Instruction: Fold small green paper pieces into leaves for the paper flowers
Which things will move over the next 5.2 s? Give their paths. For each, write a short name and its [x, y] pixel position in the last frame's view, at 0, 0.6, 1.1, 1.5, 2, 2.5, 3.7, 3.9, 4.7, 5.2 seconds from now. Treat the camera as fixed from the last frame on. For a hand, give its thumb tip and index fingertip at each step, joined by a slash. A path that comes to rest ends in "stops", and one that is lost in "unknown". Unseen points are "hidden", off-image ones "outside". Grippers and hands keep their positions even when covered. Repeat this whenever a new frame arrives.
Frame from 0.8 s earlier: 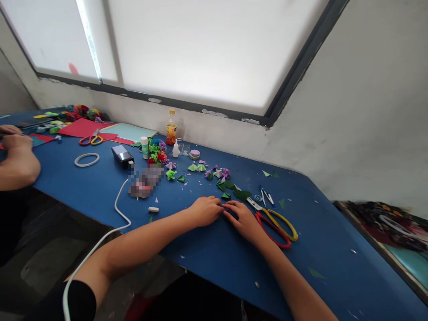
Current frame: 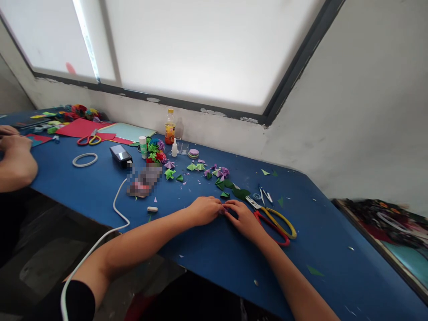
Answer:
left hand: [220, 210]/[222, 212] [222, 206]/[222, 206] [224, 203]/[225, 205] [224, 202]/[223, 204] [223, 197]/[222, 198] [223, 199]/[220, 199] [225, 210]/[228, 203] [227, 211]/[229, 204] [226, 210]/[227, 213] [228, 202]/[228, 207]

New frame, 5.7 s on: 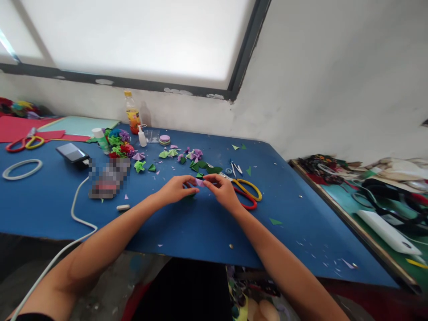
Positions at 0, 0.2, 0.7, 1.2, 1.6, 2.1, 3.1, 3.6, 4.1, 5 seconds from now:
small purple paper piece: [199, 182] [204, 180] [254, 159] hidden hidden hidden hidden hidden hidden hidden
small dark green paper piece: [189, 196] [188, 195] [183, 193] [190, 184] [194, 184] [196, 184] [197, 180] [195, 179] [196, 180] [197, 182]
left hand: [199, 190]/[198, 185] [193, 196]/[194, 186] [185, 200]/[184, 192] [192, 189]/[198, 190] [197, 190]/[202, 194] [194, 183]/[197, 186] [197, 184]/[198, 188] [196, 182]/[194, 188] [197, 183]/[195, 188] [200, 183]/[198, 189]
right hand: [204, 181]/[203, 178] [207, 179]/[206, 175] [251, 159]/[247, 156] [227, 173]/[219, 174] [200, 187]/[199, 188] [208, 176]/[206, 175] [198, 181]/[194, 181] [198, 180]/[197, 182] stops

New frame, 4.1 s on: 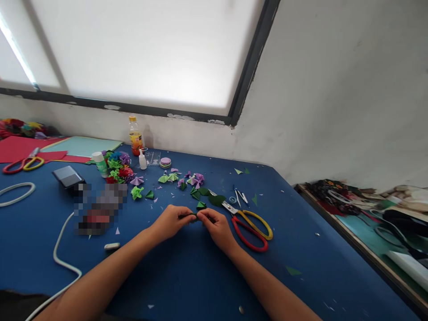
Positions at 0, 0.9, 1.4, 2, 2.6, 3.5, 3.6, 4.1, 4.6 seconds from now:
small dark green paper piece: [195, 215] [195, 220] [194, 213] [189, 204] [172, 200] [177, 192] stops
large scissors with red and yellow handles: [246, 224] [246, 224] [246, 224] [244, 224] [253, 198] [201, 226] stops
left hand: [196, 216]/[194, 222] [199, 219]/[197, 224] [196, 209]/[197, 217] [190, 200]/[186, 198] [174, 197]/[177, 194] [177, 190]/[173, 188] stops
right hand: [198, 213]/[195, 217] [200, 213]/[198, 217] [214, 206]/[210, 204] [239, 223]/[246, 223] [246, 207]/[260, 198] [194, 241]/[194, 228] [194, 242]/[194, 227] [193, 245]/[194, 226] [199, 239]/[195, 230]

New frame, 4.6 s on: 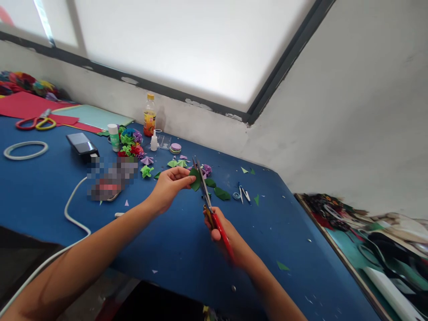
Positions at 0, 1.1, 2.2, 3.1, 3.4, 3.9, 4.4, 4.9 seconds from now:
small dark green paper piece: [195, 178] [195, 181] [194, 182] [197, 186] [196, 193] [197, 214] [196, 215] [195, 221]
large scissors with red and yellow handles: [211, 212] [215, 211] [213, 212] [212, 212] [225, 202] [228, 203] stops
left hand: [197, 177]/[191, 176] [198, 177]/[193, 178] [197, 177]/[193, 179] [197, 185]/[197, 181] [196, 191]/[196, 187] [195, 211]/[197, 212] [196, 211]/[196, 211] [193, 218]/[192, 215]
right hand: [211, 224]/[202, 215] [212, 223]/[208, 212] [209, 218]/[208, 217] [214, 218]/[213, 207] [232, 202]/[227, 195] [202, 214]/[198, 214] [201, 213]/[197, 213] [198, 218]/[195, 215]

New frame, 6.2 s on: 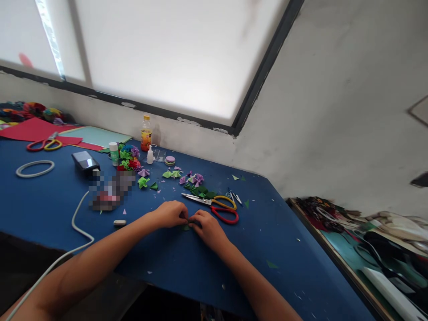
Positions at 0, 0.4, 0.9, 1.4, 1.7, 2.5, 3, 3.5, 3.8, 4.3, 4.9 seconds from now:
right hand: [191, 224]/[187, 222] [191, 224]/[188, 223] [189, 225]/[188, 224] [189, 225]/[187, 222] [189, 225]/[187, 223] [191, 223]/[189, 220] [193, 218]/[190, 219] [193, 218]/[189, 219] [194, 217]/[188, 219] [199, 219]/[191, 220] [197, 220]/[192, 218]

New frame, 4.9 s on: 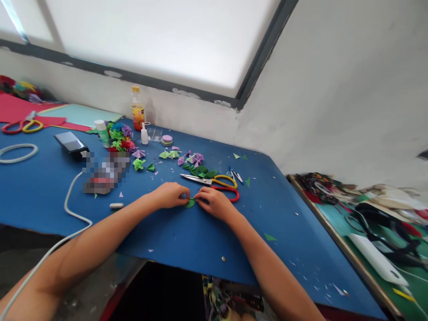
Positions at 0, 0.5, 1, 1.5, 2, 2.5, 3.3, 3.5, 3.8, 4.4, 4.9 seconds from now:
small dark green paper piece: [191, 202] [192, 202] [192, 202] [193, 201] [194, 199] [194, 196] [200, 193] stops
left hand: [186, 200]/[188, 200] [189, 200]/[191, 199] [189, 200]/[187, 202] [190, 201]/[189, 202] [192, 196]/[192, 196] [192, 195]/[195, 194] [199, 193]/[197, 195] stops

